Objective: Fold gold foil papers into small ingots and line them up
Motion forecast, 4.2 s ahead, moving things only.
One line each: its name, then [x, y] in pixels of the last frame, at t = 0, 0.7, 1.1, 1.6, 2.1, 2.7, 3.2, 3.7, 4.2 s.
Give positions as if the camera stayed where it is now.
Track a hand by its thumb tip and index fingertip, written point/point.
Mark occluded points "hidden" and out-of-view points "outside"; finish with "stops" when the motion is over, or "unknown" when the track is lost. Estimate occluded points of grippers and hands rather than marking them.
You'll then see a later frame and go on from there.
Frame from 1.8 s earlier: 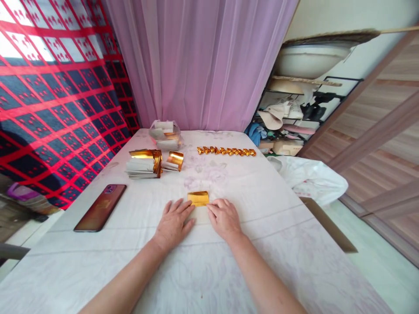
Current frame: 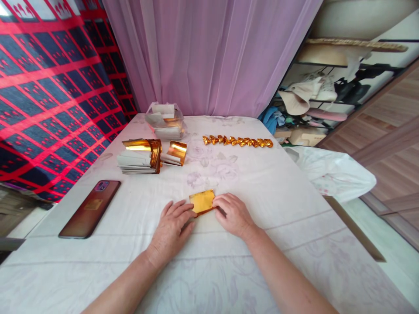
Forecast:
left hand: [190, 222]/[196, 216] [189, 223]/[197, 217] [189, 223]/[197, 216] [190, 223]/[196, 216] [190, 221]/[200, 208] [190, 221]/[197, 206] [193, 222]/[200, 211] stops

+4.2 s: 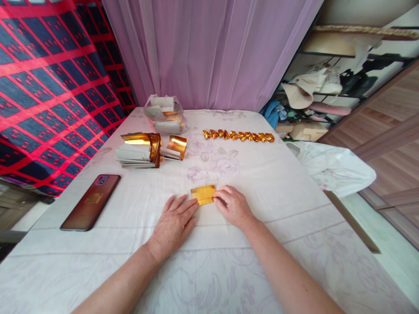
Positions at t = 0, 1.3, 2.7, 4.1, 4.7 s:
gold foil paper sheet: [204, 195] [204, 195] [202, 195] [196, 207] [206, 201]
left hand: [193, 218]/[200, 205] [194, 218]/[199, 204] [188, 209]/[187, 192] [185, 205]/[187, 203] [191, 212]/[195, 197]
right hand: [217, 197]/[214, 199] [216, 201]/[211, 197] [213, 204]/[211, 206] [211, 203]/[212, 184] [218, 198]/[215, 180]

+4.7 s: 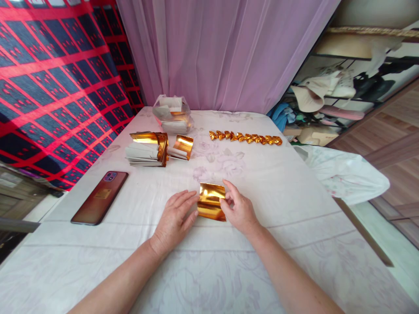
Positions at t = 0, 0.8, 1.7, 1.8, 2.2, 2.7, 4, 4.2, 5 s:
left hand: [196, 212]/[201, 197] [208, 227]/[205, 204] [205, 220]/[205, 204] stops
right hand: [224, 199]/[221, 181] [221, 199]/[216, 199] [208, 219]/[210, 214] [208, 220]/[211, 215] [207, 219]/[216, 221] [205, 219]/[215, 219] [204, 211]/[201, 200] stops

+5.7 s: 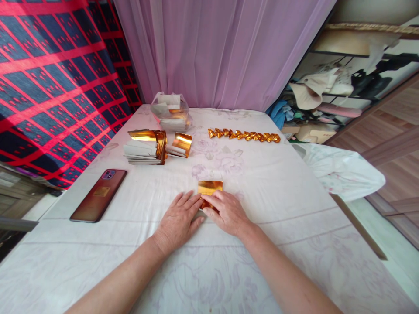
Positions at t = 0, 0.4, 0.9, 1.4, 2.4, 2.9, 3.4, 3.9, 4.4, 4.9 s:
right hand: [203, 207]/[201, 199] [205, 206]/[202, 199] [209, 206]/[203, 199] [210, 211]/[203, 200] [209, 212]/[203, 206] [209, 212]/[199, 215] [210, 212]/[200, 202] [205, 206]/[198, 196] [199, 201]/[194, 191] [196, 197]/[190, 193]

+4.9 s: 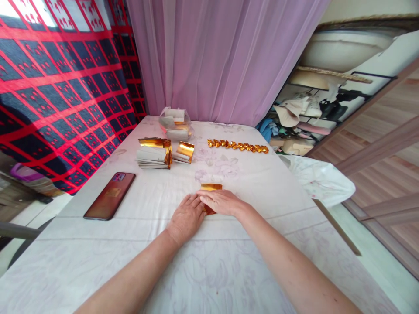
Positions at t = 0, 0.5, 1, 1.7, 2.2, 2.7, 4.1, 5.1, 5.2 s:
left hand: [204, 212]/[207, 204] [204, 211]/[207, 200] [203, 209]/[207, 202] [207, 204]/[208, 204] [207, 205]/[207, 205] stops
right hand: [201, 197]/[194, 195] [208, 188]/[200, 186] [221, 211]/[215, 209] [222, 204]/[220, 206] [222, 203]/[220, 206] [221, 204]/[221, 207] [210, 206]/[206, 194] [218, 175]/[203, 177] [233, 174]/[217, 172]

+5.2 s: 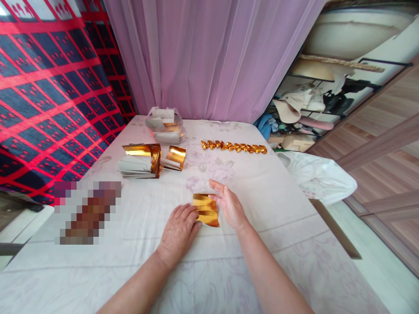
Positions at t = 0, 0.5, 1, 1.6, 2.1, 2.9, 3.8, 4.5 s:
left hand: [199, 222]/[200, 218] [199, 222]/[200, 217] [199, 223]/[201, 213] [199, 222]/[200, 212] [198, 221]/[200, 207] [206, 235]/[209, 223] [207, 236]/[209, 218] [207, 237]/[208, 216]
right hand: [226, 186]/[209, 182] [238, 193]/[216, 188] [223, 210]/[216, 204] [212, 222]/[209, 221] [212, 214]/[212, 216] [212, 211]/[212, 214] [212, 208]/[212, 207] [215, 213]/[209, 212]

